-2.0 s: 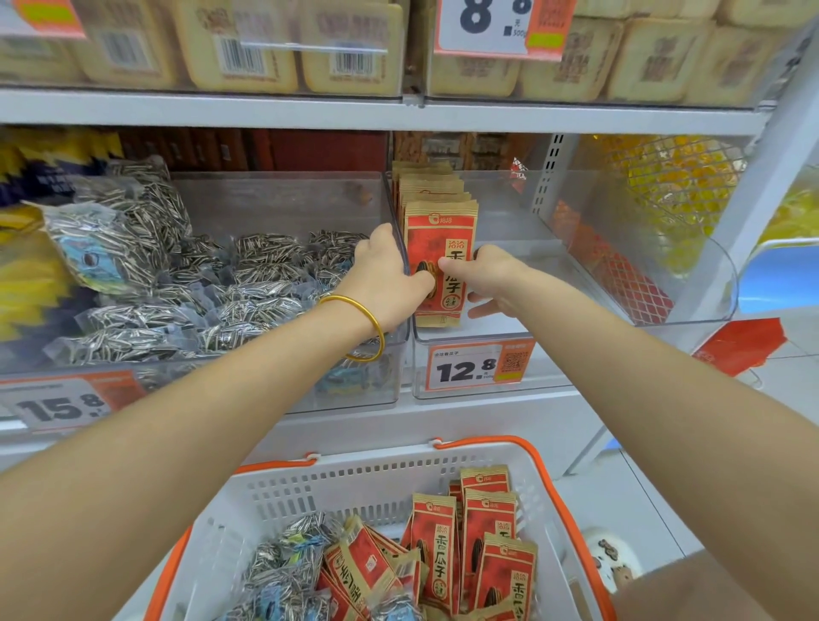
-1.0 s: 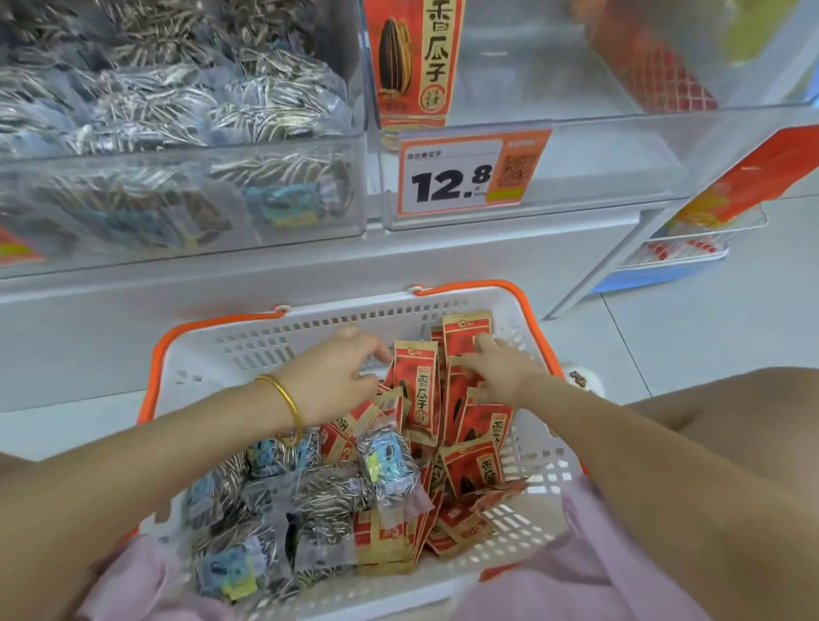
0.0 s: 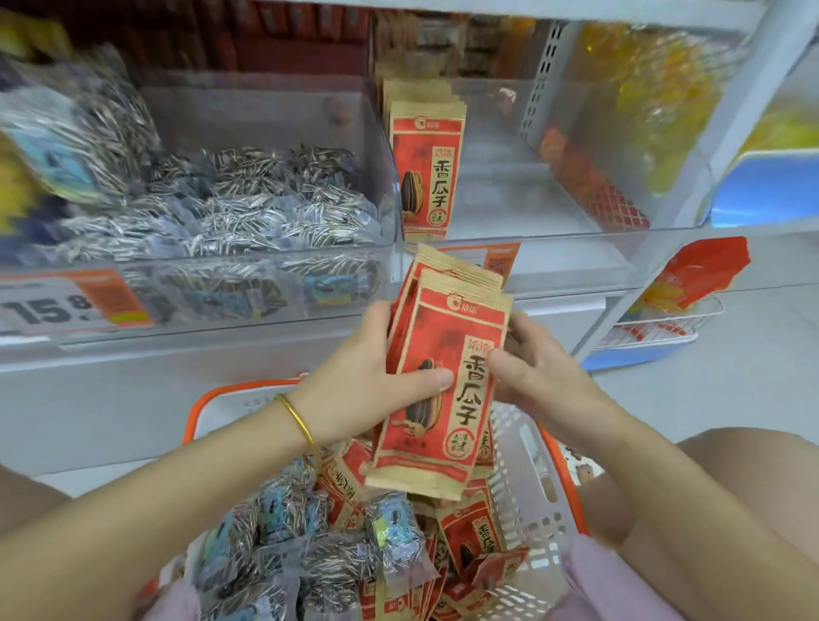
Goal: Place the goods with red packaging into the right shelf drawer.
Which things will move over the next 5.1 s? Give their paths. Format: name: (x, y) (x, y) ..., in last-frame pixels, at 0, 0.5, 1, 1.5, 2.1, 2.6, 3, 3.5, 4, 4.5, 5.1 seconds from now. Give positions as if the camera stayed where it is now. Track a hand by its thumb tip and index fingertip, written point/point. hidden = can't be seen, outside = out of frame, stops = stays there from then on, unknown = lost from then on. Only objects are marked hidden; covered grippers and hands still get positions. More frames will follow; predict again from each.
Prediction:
red sunflower seed packets: (442, 378) (479, 122) (431, 179) (436, 186) (436, 197) stops
red sunflower seed packets: (472, 418) (472, 418) (472, 418) (472, 418) (472, 418) (472, 418) (466, 425) (453, 437) (434, 465) (453, 406) (480, 300)
left hand: (452, 371)/(420, 312) (414, 149)/(385, 126) (411, 177)/(395, 137) (409, 176)/(390, 138) (407, 173)/(385, 127) (410, 381)/(431, 369) (390, 401)/(400, 393) (387, 413)/(397, 404) (374, 415)/(384, 405) (406, 419)/(391, 371) (486, 314)/(445, 263)
right hand: (469, 368)/(467, 312) (453, 170)/(470, 133) (418, 228)/(450, 192) (438, 227)/(438, 214) (448, 230)/(452, 210) (464, 378)/(459, 368) (480, 398)/(467, 377) (443, 399)/(445, 401) (430, 420)/(436, 423) (455, 374)/(454, 378) (495, 315)/(470, 277)

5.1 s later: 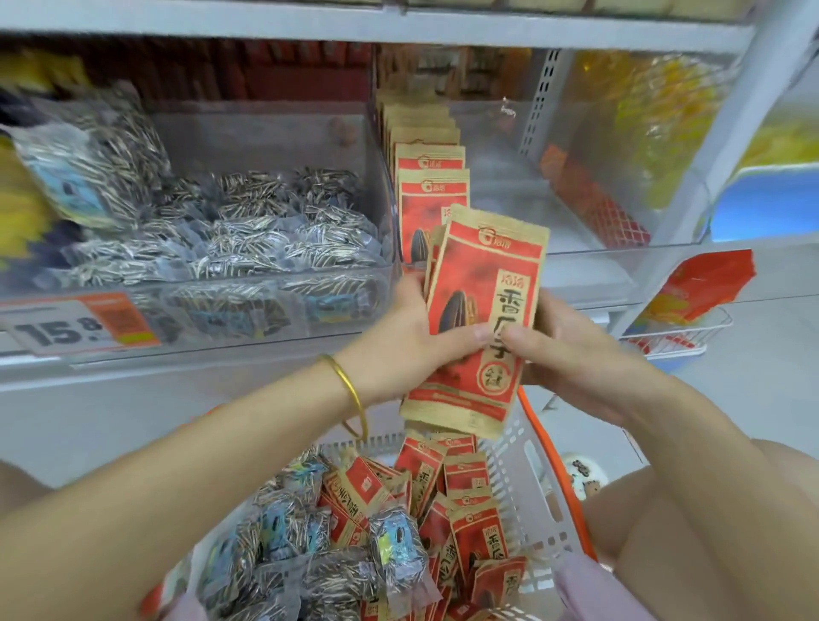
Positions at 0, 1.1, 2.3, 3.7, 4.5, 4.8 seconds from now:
red sunflower seed packets: (477, 320) (468, 159) (444, 223) stops
red sunflower seed packets: (467, 474) (467, 474) (467, 474) (472, 483) (436, 413) (446, 407)
left hand: (483, 334)/(443, 283) (408, 137)/(416, 141) (382, 126)/(397, 113) (389, 428)/(405, 434) (441, 434)/(413, 381) (425, 399)/(414, 390)
right hand: (489, 337)/(467, 297) (462, 187)/(475, 152) (461, 239)/(491, 194) (471, 455)/(475, 455) (460, 373)/(471, 357) (453, 417)/(440, 403)

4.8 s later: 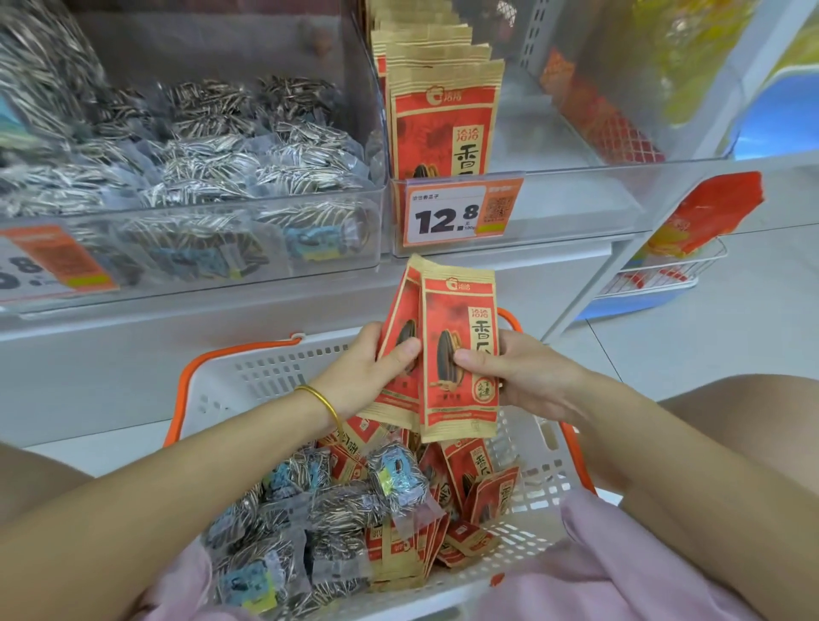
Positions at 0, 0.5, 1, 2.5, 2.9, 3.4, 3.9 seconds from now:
red sunflower seed packets: (448, 348) (467, 344) (540, 316) (460, 29) (472, 14) stops
left hand: (424, 341)/(410, 332) (412, 324)/(420, 326) (490, 276)/(488, 293) outside outside (422, 394)/(423, 401) (415, 397)/(422, 405)
right hand: (455, 358)/(439, 345) (506, 354)/(460, 337) (521, 296)/(497, 293) (457, 99)/(467, 82) (481, 80)/(499, 51) (469, 402)/(457, 392) (479, 493)/(460, 445)

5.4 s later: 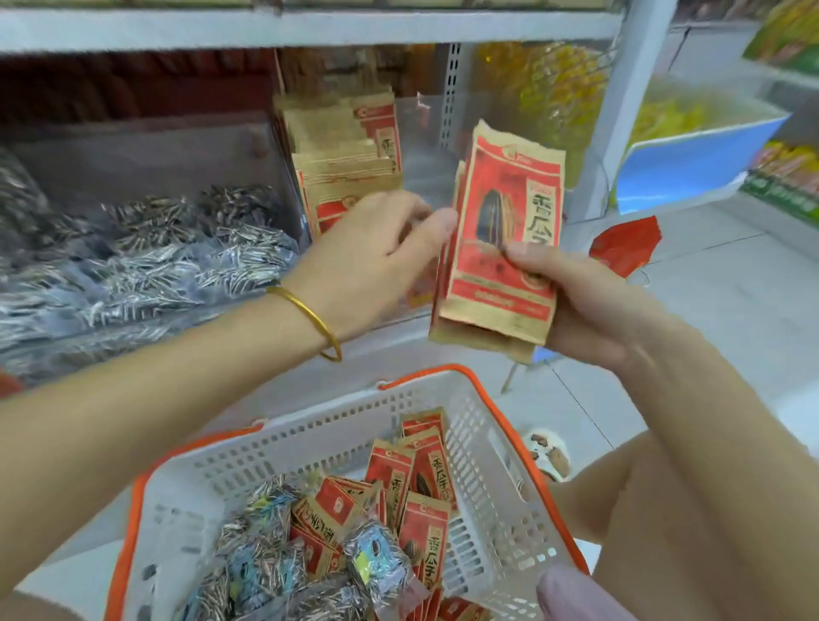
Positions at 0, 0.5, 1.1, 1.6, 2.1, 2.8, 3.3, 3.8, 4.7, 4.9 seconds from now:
red sunflower seed packets: (503, 241) (396, 146) (393, 151) (389, 142) (389, 142) (389, 142) (389, 142) (389, 142) hidden hidden
red sunflower seed packets: (412, 471) (412, 471) (412, 471) (412, 471) (403, 464) (405, 441) (394, 441) (500, 308) (410, 175) (403, 180)
left hand: (460, 215)/(439, 234) (377, 117)/(355, 166) (374, 134)/(358, 147) (365, 317)/(393, 312) (356, 476)/(363, 470) (386, 454)/(372, 389) (400, 406)/(413, 389) (450, 234)/(438, 266) (368, 156)/(361, 154) (370, 156)/(365, 163)
right hand: (494, 277)/(462, 258) (393, 192)/(404, 162) (377, 217)/(382, 202) (431, 231)/(433, 216) (399, 454)/(426, 426) (418, 413)/(436, 412) (432, 341)/(416, 370) (484, 311)/(468, 290) (397, 203)/(409, 170) (391, 222)/(398, 190)

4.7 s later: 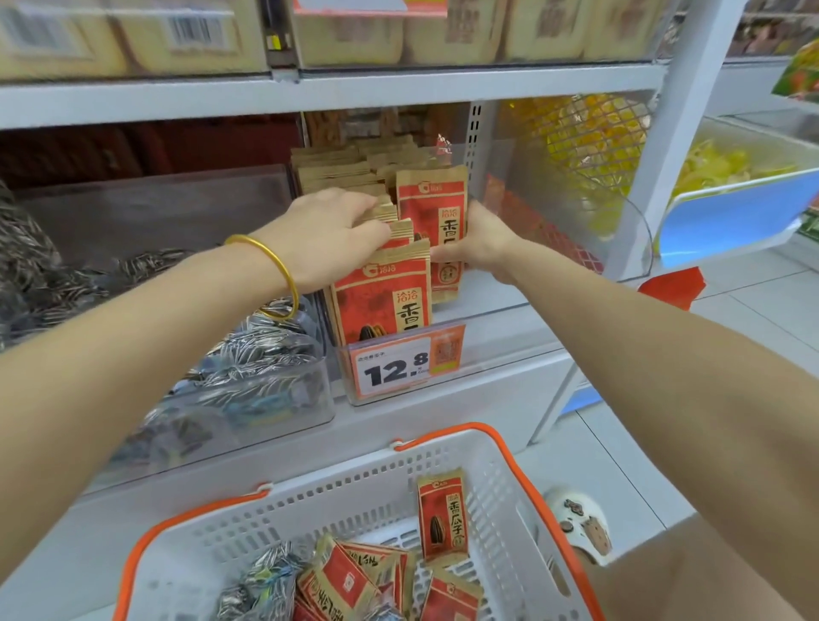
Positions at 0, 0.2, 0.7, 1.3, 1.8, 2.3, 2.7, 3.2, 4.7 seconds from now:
red sunflower seed packets: (433, 230) (425, 234) (444, 266) (444, 266) (444, 266) (444, 266) (444, 266) (444, 266) hidden
red sunflower seed packets: (443, 515) (443, 515) (443, 515) (440, 515) (440, 512) (435, 533) (435, 536) (451, 509) (452, 261)
left hand: (390, 221)/(381, 215) (391, 223)/(386, 224) (379, 223)/(381, 186) (355, 542)/(367, 545) (425, 553)/(435, 553) (450, 582)/(445, 583) (419, 503)/(423, 510) (414, 417)/(417, 429) (403, 219)/(394, 208)
right hand: (418, 260)/(431, 223) (411, 279)/(419, 243) (447, 267)/(474, 213) (468, 497)/(440, 468) (468, 511)/(457, 485) (450, 498)/(451, 500) (453, 485)/(458, 490) (450, 495)/(439, 461) (452, 326)/(448, 271)

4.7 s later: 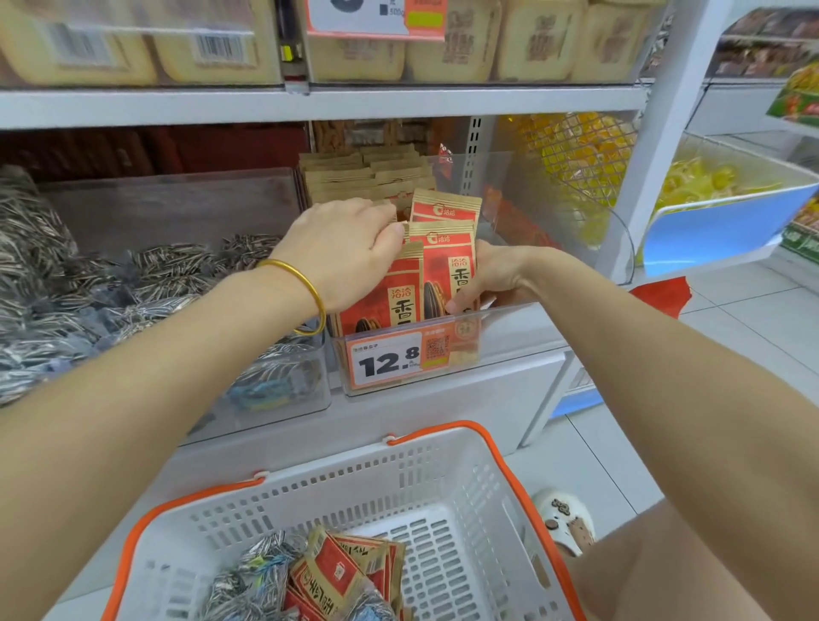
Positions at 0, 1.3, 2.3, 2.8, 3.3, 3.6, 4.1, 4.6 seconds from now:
red sunflower seed packets: (445, 262) (445, 262) (438, 303) stops
red sunflower seed packets: (331, 571) (331, 571) (330, 571) (377, 547) (415, 500) (423, 476) (425, 474) (492, 370)
left hand: (399, 220)/(392, 211) (399, 214)/(390, 209) (314, 512)/(314, 518) (326, 532)/(355, 492) (392, 513)/(410, 459) (379, 517)/(389, 466) (421, 495)/(406, 437) (500, 383)/(495, 349)
right hand: (443, 323)/(442, 273) (439, 293)/(443, 276) (343, 579)/(355, 572) (397, 520)/(406, 528) (435, 473)/(433, 489) (452, 492)/(448, 504) (437, 469)/(421, 524) (496, 447)/(465, 367)

